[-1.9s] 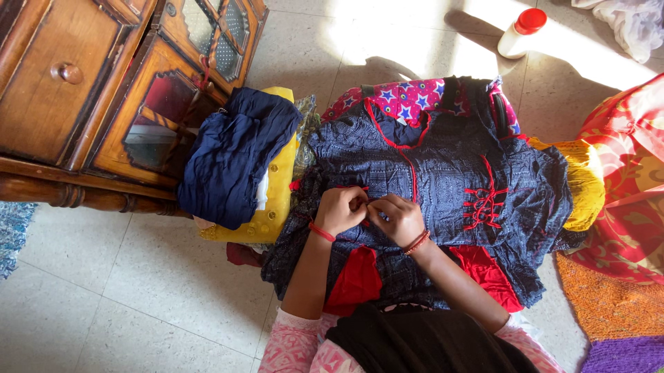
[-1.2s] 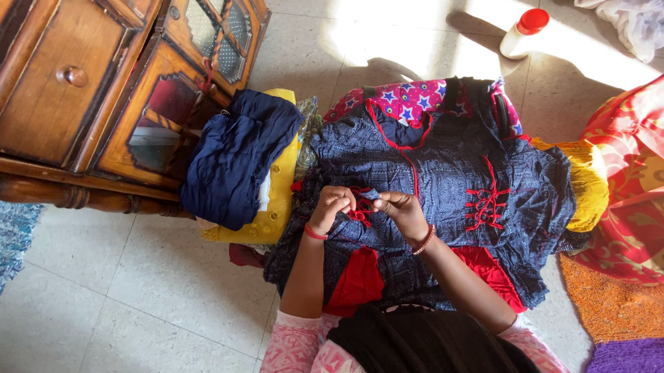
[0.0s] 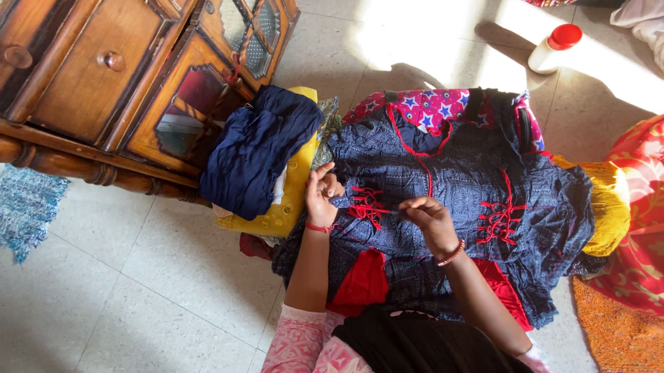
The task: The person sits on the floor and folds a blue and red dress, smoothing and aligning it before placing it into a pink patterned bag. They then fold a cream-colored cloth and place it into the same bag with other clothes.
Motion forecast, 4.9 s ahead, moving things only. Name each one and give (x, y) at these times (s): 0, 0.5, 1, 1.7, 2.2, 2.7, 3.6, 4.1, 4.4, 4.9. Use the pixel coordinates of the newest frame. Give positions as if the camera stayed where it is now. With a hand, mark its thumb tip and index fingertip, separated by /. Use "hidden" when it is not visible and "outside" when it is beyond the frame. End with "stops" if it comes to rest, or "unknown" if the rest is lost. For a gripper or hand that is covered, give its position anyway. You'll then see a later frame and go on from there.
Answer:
blue and red dress: (427, 202) (417, 209) (424, 212) (424, 217) (430, 214) (422, 217) (425, 231) (397, 228) (398, 231) (404, 232)
left hand: (312, 173)/(332, 166) (319, 199)/(318, 191) (373, 214)/(377, 206) (315, 219)/(307, 215) (349, 216)/(335, 215) (314, 220)/(320, 224) (376, 258)/(379, 248) (285, 253)/(290, 240) (285, 277)/(283, 261) (378, 227)/(367, 195)
right hand: (411, 210)/(411, 206) (543, 222)/(547, 219) (528, 233)/(541, 219) (502, 221)/(500, 224) (556, 229)/(545, 223) (519, 225)/(513, 214) (396, 296)/(374, 280) (420, 225)/(417, 215) (435, 207)/(426, 202) (428, 250)/(405, 212)

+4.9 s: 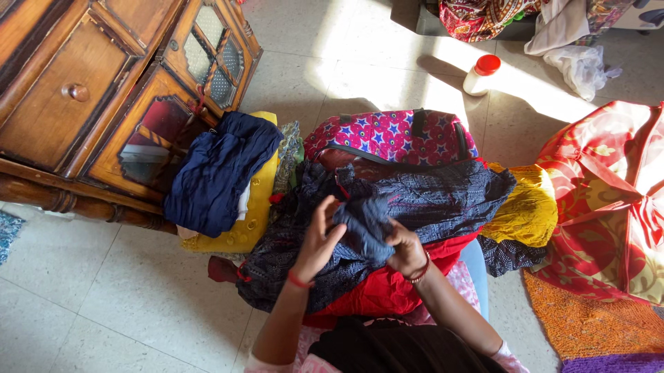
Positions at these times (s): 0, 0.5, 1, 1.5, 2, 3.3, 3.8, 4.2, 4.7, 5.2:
blue and red dress: (368, 228) (371, 225) (371, 221) (373, 219) (374, 218) (376, 215) (373, 222) (370, 224) (364, 226) (368, 219)
left hand: (343, 223)/(332, 196) (350, 239)/(344, 214) (371, 244)/(370, 224) (350, 219)/(356, 217) (364, 238)/(348, 238) (371, 221)/(371, 200) (390, 218)/(387, 204) (383, 223)/(378, 221) (339, 210)/(337, 215) (343, 208)/(344, 212)
right hand: (390, 242)/(369, 211) (379, 273)/(365, 246) (376, 234)/(373, 229) (393, 226)/(392, 215) (395, 231)/(390, 221) (405, 220)/(404, 217) (406, 216)/(404, 205) (402, 217)/(399, 199) (402, 209)/(399, 201) (385, 219)/(380, 209)

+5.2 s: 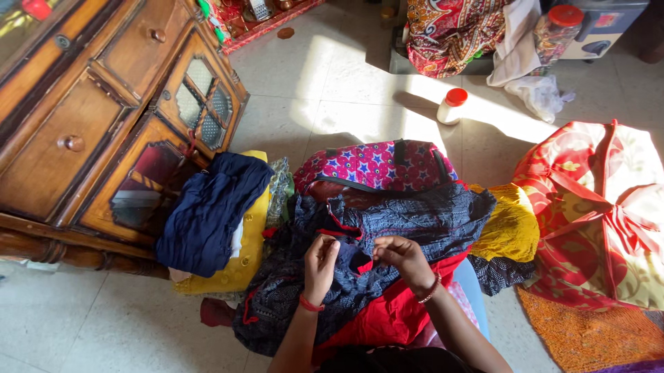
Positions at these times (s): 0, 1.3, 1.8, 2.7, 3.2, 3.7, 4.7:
left hand: (336, 242)/(337, 246) (336, 244)/(335, 249) (333, 242)/(320, 264) (338, 251)/(336, 246) (336, 255)/(336, 252) (330, 278)/(318, 249) (402, 304)/(409, 294)
right hand: (378, 250)/(372, 240) (358, 289)/(350, 256) (376, 268)/(389, 268) (395, 249)/(387, 244) (396, 243)/(394, 235) (424, 221)/(423, 216) (375, 262)/(364, 238)

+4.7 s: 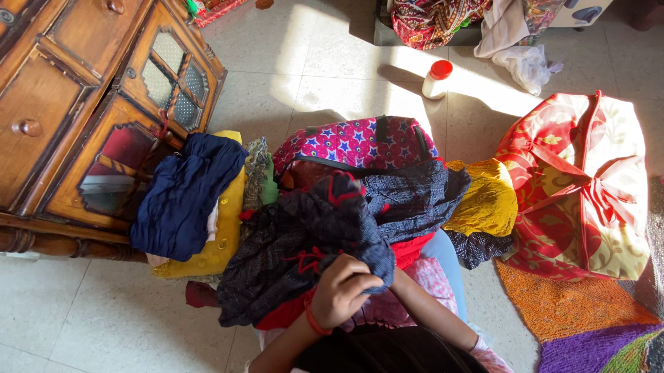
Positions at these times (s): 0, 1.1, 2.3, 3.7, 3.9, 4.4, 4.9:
blue and red dress: (337, 233) (375, 225) (447, 158) (505, 174) stops
pink star-patterned bag: (355, 148) (355, 148) (355, 148) (352, 185) stops
salmon-red patterned carry bag: (309, 174) (309, 174) (309, 174) (309, 174) (309, 174) (324, 158) (331, 168)
left hand: (373, 288)/(378, 278) (302, 222)/(300, 208) (337, 214)/(319, 186) (341, 219)/(326, 225) (332, 209)/(315, 221) (329, 206)/(318, 219) (336, 205)/(324, 216)
right hand: (350, 246)/(342, 221) (397, 227)/(395, 211) (471, 166)/(544, 144) (337, 190)/(333, 188) (362, 157)/(360, 152) (362, 139)/(361, 129) (365, 181)/(369, 176)

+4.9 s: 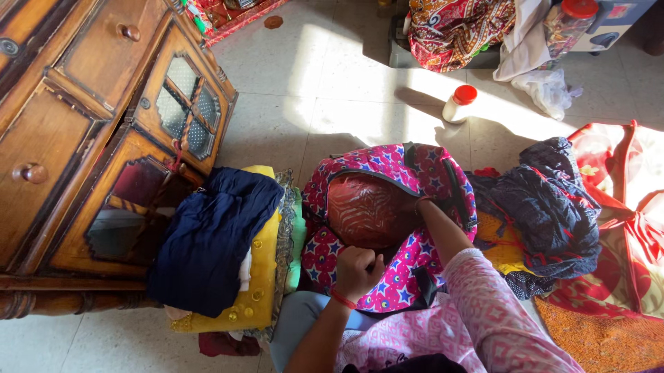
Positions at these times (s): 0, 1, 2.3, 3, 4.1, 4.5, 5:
salmon-red patterned carry bag: (367, 209) (364, 210) (388, 302) (431, 366) (471, 365) (456, 340) (404, 308)
left hand: (380, 255)/(368, 268) (400, 279)/(381, 283) (393, 260)/(385, 236) (431, 312)/(390, 269) (412, 262)/(404, 259) (415, 249)/(407, 259) (394, 264)/(378, 278)
right hand: (392, 213)/(394, 207) (352, 177)/(351, 176) (411, 282)/(402, 283) (442, 275)/(420, 259) (500, 278)/(494, 270) (485, 304)/(477, 296) (380, 282)/(385, 268)

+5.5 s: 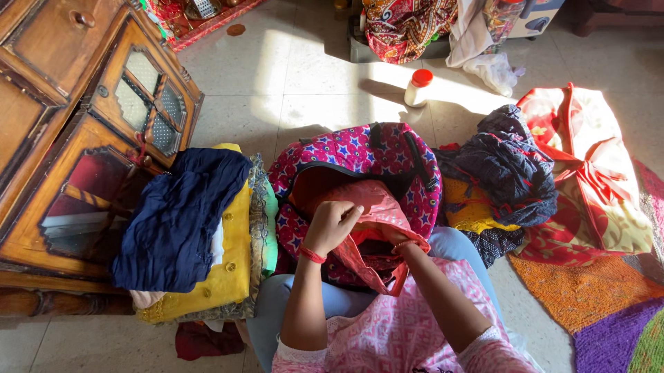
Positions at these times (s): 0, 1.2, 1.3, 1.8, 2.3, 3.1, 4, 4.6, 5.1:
salmon-red patterned carry bag: (371, 228) (370, 227) (371, 227) (359, 230) (368, 251) (383, 287) stops
cream-colored cloth: hidden hidden hidden (402, 248) (365, 244) (341, 206) (365, 201) (357, 208) (358, 207)
left hand: (361, 207)/(346, 220) (357, 205)/(343, 219) (357, 204)/(344, 219) (353, 197)/(346, 208) (346, 194)/(355, 194) (337, 195)/(345, 195) (344, 196)/(350, 197) (341, 201)/(347, 204) (338, 199)/(343, 200)
right hand: (364, 222)/(355, 221) (354, 225)/(348, 212) (359, 228)/(353, 214) (433, 240)/(422, 218) (422, 203)/(401, 188) (379, 246)/(393, 219) (426, 197)/(399, 195) (409, 208)/(404, 195) (410, 209)/(406, 192)

